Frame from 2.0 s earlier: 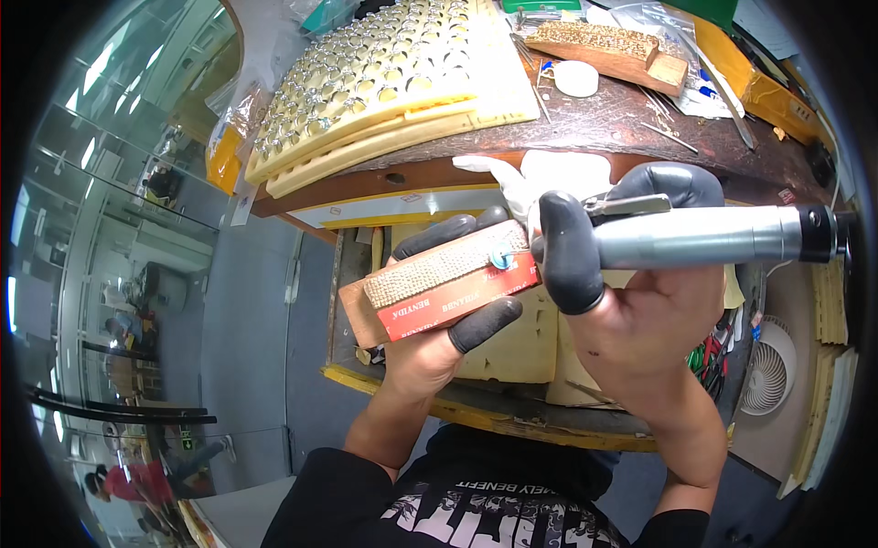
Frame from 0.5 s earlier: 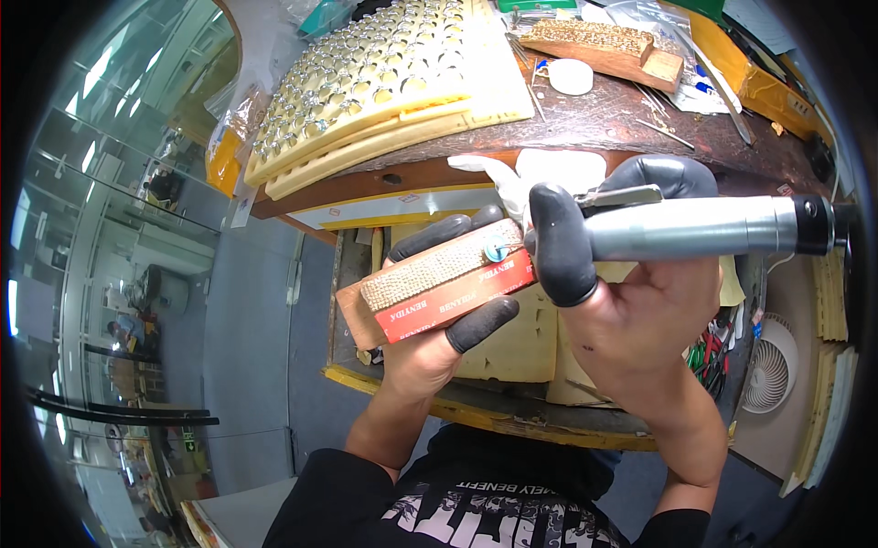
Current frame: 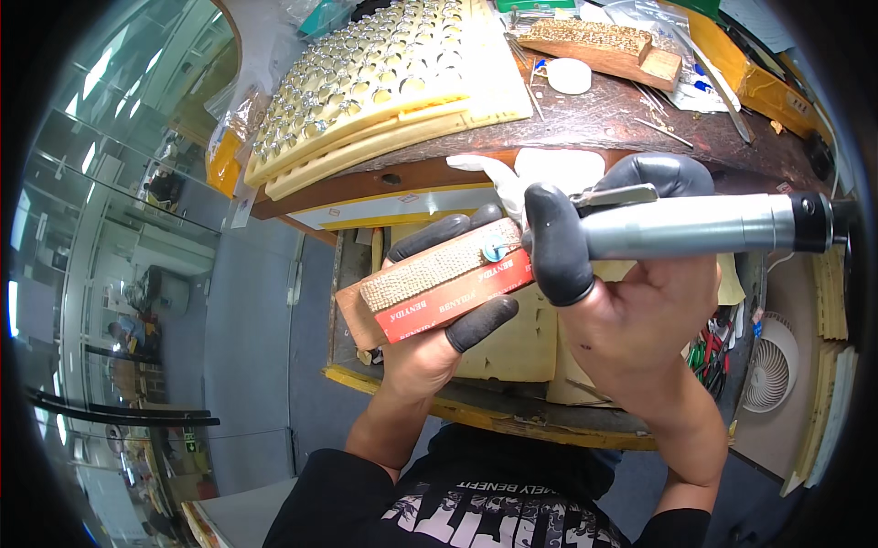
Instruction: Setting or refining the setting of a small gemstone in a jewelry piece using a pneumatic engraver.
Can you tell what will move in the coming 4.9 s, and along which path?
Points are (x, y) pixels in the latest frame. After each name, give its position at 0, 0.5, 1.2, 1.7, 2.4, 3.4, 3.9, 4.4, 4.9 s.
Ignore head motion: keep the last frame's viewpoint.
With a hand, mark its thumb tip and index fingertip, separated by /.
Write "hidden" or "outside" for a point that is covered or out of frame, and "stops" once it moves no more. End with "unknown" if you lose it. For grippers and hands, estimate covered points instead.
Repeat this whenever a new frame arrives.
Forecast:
silver rotary handpiece with blue wheel: (675, 227) (674, 227) (676, 225) (677, 224) hidden (675, 218) (680, 212) (672, 207) (671, 204)

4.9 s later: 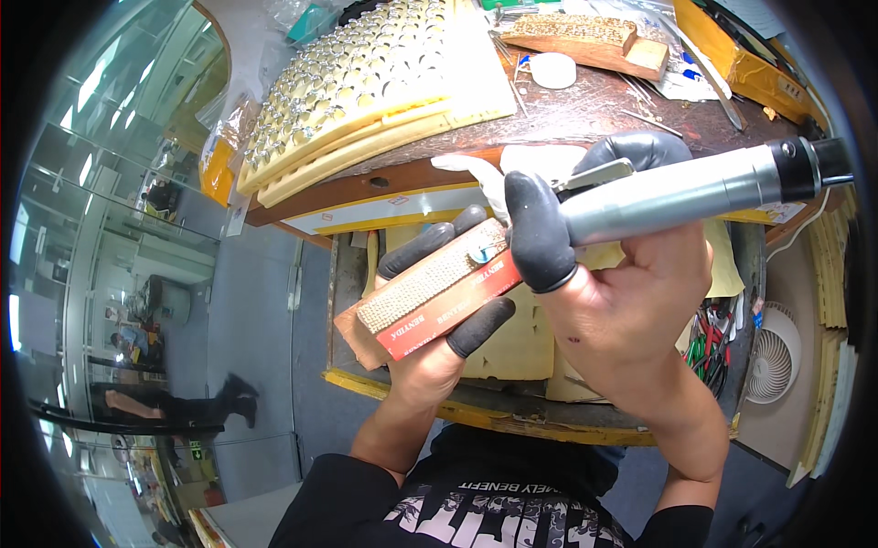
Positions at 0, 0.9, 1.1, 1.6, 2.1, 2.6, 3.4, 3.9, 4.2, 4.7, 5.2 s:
right hand: (518, 206)/(567, 179) (521, 206)/(574, 166) (517, 206)/(570, 168) (518, 204)/(570, 169) (520, 198)/(571, 164) (514, 202)/(563, 194) (512, 197)/(555, 196) (514, 206)/(552, 192) (514, 202)/(546, 187) (517, 204)/(543, 198) (513, 212)/(534, 205)

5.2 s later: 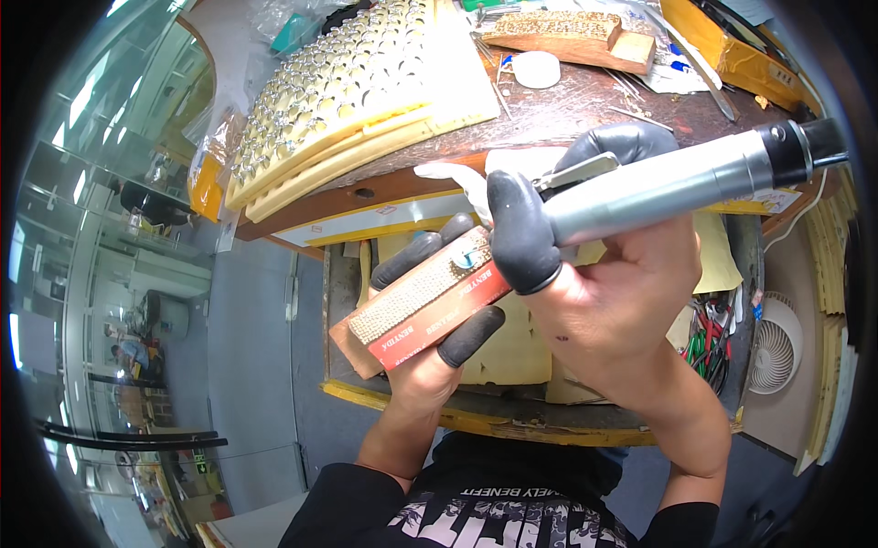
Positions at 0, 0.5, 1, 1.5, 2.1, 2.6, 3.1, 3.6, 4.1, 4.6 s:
silver rotary handpiece with blue wheel: (649, 189) (647, 190) (648, 190) (649, 186) (647, 187) (651, 187) (659, 206) (666, 232) (671, 241) (671, 239)
right hand: (500, 218)/(521, 209) (494, 213)/(529, 189) (499, 208)/(533, 205) (502, 206)/(538, 178) (499, 214)/(537, 187) (505, 216)/(536, 202) (515, 225)/(528, 227) (505, 261)/(526, 244) (522, 258)/(532, 249) (499, 280)/(532, 252)

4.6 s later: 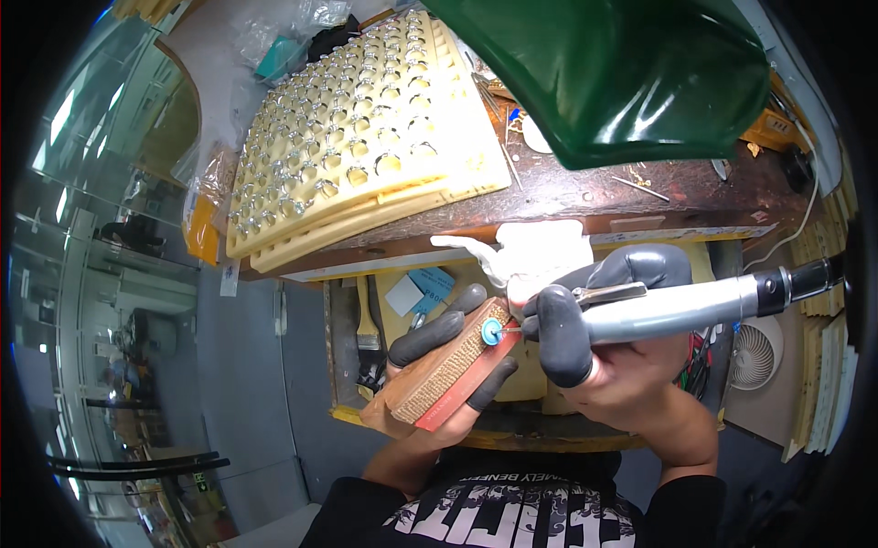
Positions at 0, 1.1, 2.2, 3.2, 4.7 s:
left hand: (506, 376)/(465, 324) (510, 376)/(484, 325) (506, 374)/(472, 318) (504, 374)/(462, 315) (505, 370)/(480, 319)
right hand: (513, 347)/(540, 317) (517, 346)/(540, 318) (532, 318)/(537, 306) (529, 319)/(530, 309) (536, 305)/(536, 305)

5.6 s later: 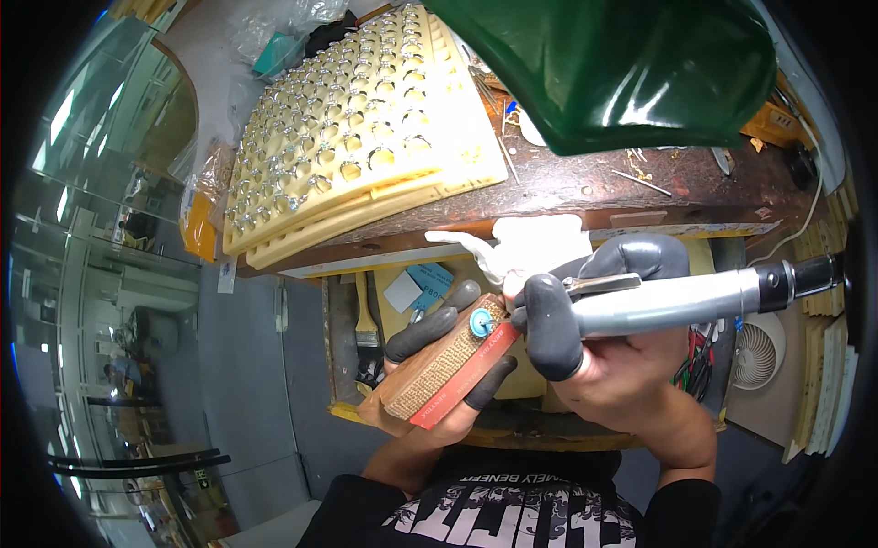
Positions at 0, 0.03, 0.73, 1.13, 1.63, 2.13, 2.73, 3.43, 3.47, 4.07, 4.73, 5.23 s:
left hand: (509, 368)/(486, 325) (508, 368)/(485, 323) (506, 364)/(483, 322) (507, 368)/(476, 322) (508, 368)/(487, 324) (503, 365)/(476, 319) (507, 367)/(479, 317) (508, 366)/(488, 320) (506, 367)/(482, 320) (500, 367)/(452, 308) (507, 378)/(440, 310) (508, 384)/(431, 294)
right hand: (532, 303)/(532, 303) (532, 304)/(532, 304) (544, 301)/(544, 306) (542, 299)/(541, 309) (537, 300)/(538, 301) (531, 305)/(533, 304) (527, 309)/(533, 299) (522, 315)/(527, 302) (520, 318)/(524, 305) (534, 294)/(566, 263) (515, 295)/(550, 286) (517, 296)/(552, 286)

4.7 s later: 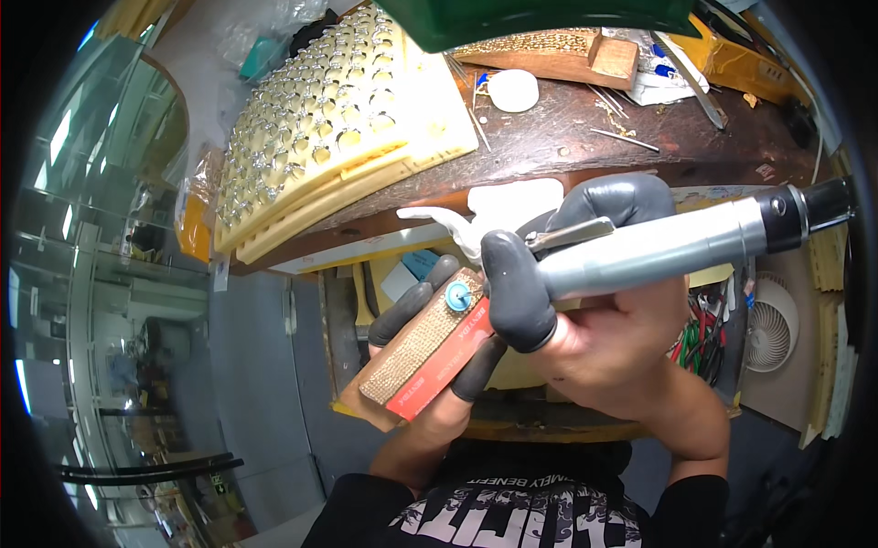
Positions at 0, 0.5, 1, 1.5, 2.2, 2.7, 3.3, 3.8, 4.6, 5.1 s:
right hand: (491, 264)/(529, 253) (493, 265)/(532, 253) (490, 259)/(528, 253) (493, 262)/(521, 255) (491, 266)/(522, 262) (493, 270)/(522, 267) (491, 273)/(526, 263) (490, 273)/(526, 263) (493, 267)/(536, 251) (492, 268)/(542, 233)

